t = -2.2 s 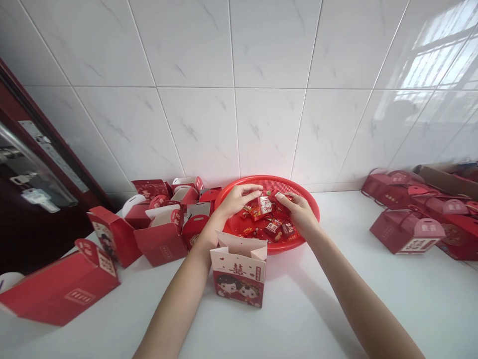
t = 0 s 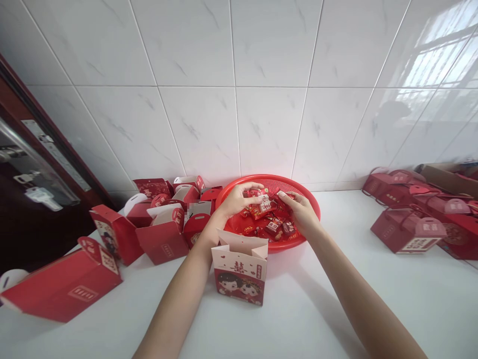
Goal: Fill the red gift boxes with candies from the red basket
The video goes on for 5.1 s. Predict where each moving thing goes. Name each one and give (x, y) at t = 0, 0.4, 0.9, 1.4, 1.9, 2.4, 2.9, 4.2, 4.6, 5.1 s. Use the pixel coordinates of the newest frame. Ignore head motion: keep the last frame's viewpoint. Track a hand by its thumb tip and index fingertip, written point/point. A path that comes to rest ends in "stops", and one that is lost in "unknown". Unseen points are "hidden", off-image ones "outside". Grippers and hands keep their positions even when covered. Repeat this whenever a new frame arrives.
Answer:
white and red snack packet: (264, 202) (265, 191) (270, 199) (275, 201) (272, 197) (286, 184) (288, 187) (283, 194) (284, 192) (286, 190)
red candy packet with green spots: hidden hidden hidden hidden hidden (255, 181) (237, 188) hidden hidden hidden
left hand: (264, 199)/(263, 188) (260, 192)/(256, 178) (272, 209)/(275, 198) (273, 217)/(280, 207) (269, 192)/(270, 188) (258, 184)/(265, 180) (243, 196)/(248, 188) (268, 225)/(277, 223) (262, 214)/(271, 214) (266, 221)/(275, 212)
right hand: (277, 190)/(277, 195) (272, 197)/(273, 201) (274, 195)/(272, 199) (273, 194)/(276, 200) (275, 193)/(277, 195) (296, 181)/(299, 181) (298, 185)/(298, 185) (287, 189)/(288, 192) (289, 186)/(290, 189) (290, 185)/(292, 188)

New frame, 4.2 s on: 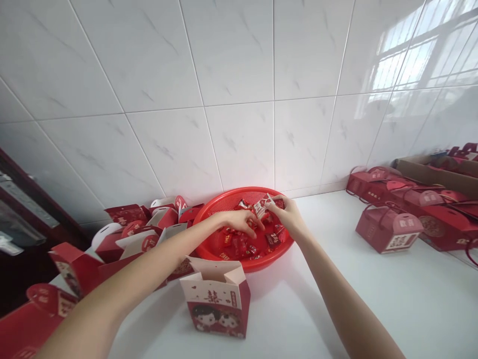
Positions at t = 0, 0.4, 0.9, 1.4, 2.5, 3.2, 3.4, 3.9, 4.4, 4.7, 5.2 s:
white and red snack packet: (261, 207) (261, 205) (263, 203) (254, 207) (240, 226) (239, 228) (239, 227) (239, 227) (235, 225) (234, 223) (237, 221)
dark red candy packets: (278, 203) (280, 203) (281, 201) (274, 204) (258, 216) (256, 217) (256, 217) (256, 217) (254, 217) (254, 216) (263, 214)
left hand: (251, 241)/(261, 237) (245, 229)/(256, 227) (251, 236)/(261, 224) (231, 224)/(243, 209) (239, 229)/(241, 234) (239, 237)/(240, 236) (239, 236)/(240, 237) (239, 236)/(240, 236) (234, 232)/(238, 233) (233, 231)/(237, 232) (211, 225)/(218, 226)
right hand: (264, 202)/(267, 204) (265, 199)/(269, 201) (266, 198)/(270, 200) (258, 202)/(262, 202) (240, 220)/(248, 214) (239, 220)/(246, 214) (239, 220)/(246, 214) (238, 220)/(245, 215) (237, 217)/(244, 212) (237, 217)/(242, 205) (242, 215)/(253, 214)

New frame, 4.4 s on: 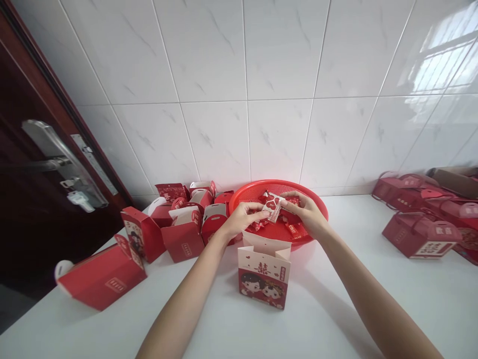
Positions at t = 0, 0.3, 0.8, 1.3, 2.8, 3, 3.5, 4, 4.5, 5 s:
white and red snack packet: (273, 207) (273, 206) (281, 203) (267, 232) hidden hidden hidden hidden hidden hidden
dark red candy packets: (292, 202) (292, 202) (307, 198) (296, 220) (281, 224) (288, 228) (275, 234) hidden hidden hidden
red candy packet with green spots: hidden hidden hidden hidden hidden hidden hidden hidden (261, 209) (272, 226)
left hand: (273, 213)/(272, 216) (274, 212)/(273, 215) (258, 203)/(258, 207) (257, 233)/(241, 242) (258, 237)/(240, 244) (259, 238)/(240, 245) (258, 237)/(239, 244) (247, 204)/(255, 210) (268, 218)/(269, 179) (258, 241)/(260, 244)
right hand: (279, 200)/(280, 199) (279, 200)/(279, 191) (290, 197)/(294, 199) (276, 225)/(280, 230) (264, 230)/(265, 225) (280, 218)/(275, 219) (268, 231)/(261, 236) (272, 214)/(270, 212) (267, 215)/(271, 214) (276, 232)/(276, 228)

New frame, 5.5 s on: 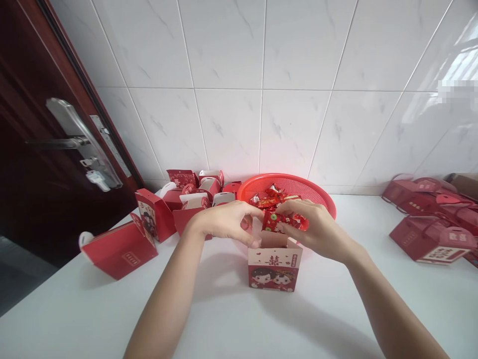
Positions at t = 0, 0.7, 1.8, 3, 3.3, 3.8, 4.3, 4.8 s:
red and cream gift box with cartoon couple: (273, 262) (273, 261) (269, 224) (283, 236) (285, 235) (284, 233) stops
left hand: (262, 248)/(262, 234) (261, 249)/(268, 227) (259, 186)/(257, 170) (268, 197)/(272, 190) (268, 196)/(272, 190) (267, 197)/(272, 190) (272, 189)/(270, 197) (273, 191)/(255, 210)
right hand: (280, 222)/(276, 221) (281, 219)/(279, 220) (297, 202)/(297, 209) (308, 196)/(301, 194) (305, 194)/(300, 194) stops

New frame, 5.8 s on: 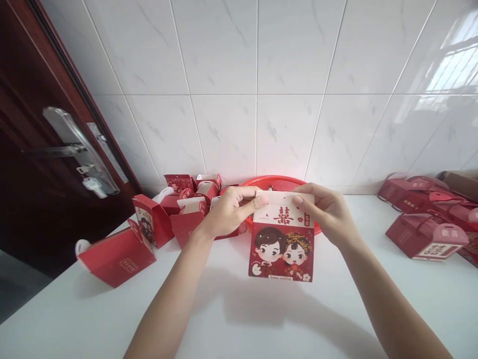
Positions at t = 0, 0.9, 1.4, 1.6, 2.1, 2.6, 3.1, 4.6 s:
red and cream gift box with cartoon couple: (282, 236) (282, 236) (282, 236) (282, 236) (281, 236) (299, 256) (352, 272) (305, 255)
left hand: (273, 198)/(260, 214) (272, 198)/(261, 215) (272, 198)/(260, 215) (273, 198)/(260, 215) (273, 200)/(258, 217) (296, 218)/(283, 230) (296, 288)/(298, 285) (275, 292)/(285, 259)
right hand: (293, 197)/(291, 200) (292, 198)/(291, 203) (291, 197)/(290, 203) (292, 198)/(290, 203) (292, 198)/(290, 202) (324, 227)/(313, 230) (375, 253)/(369, 261) (310, 284)/(297, 256)

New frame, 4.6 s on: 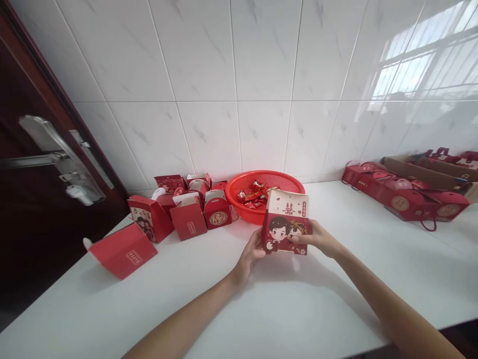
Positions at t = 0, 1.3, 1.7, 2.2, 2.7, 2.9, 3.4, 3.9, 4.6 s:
red and cream gift box with cartoon couple: (286, 222) (287, 245) (275, 205) (263, 198) stops
left hand: (266, 252)/(272, 230) (261, 241)/(273, 238) (273, 222)/(253, 195) (263, 207)/(247, 192) (261, 208)/(247, 190) (259, 207)/(246, 190) (260, 211)/(248, 193) stops
right hand: (290, 239)/(280, 225) (294, 225)/(286, 222) (286, 193)/(278, 198) (272, 189)/(266, 195) stops

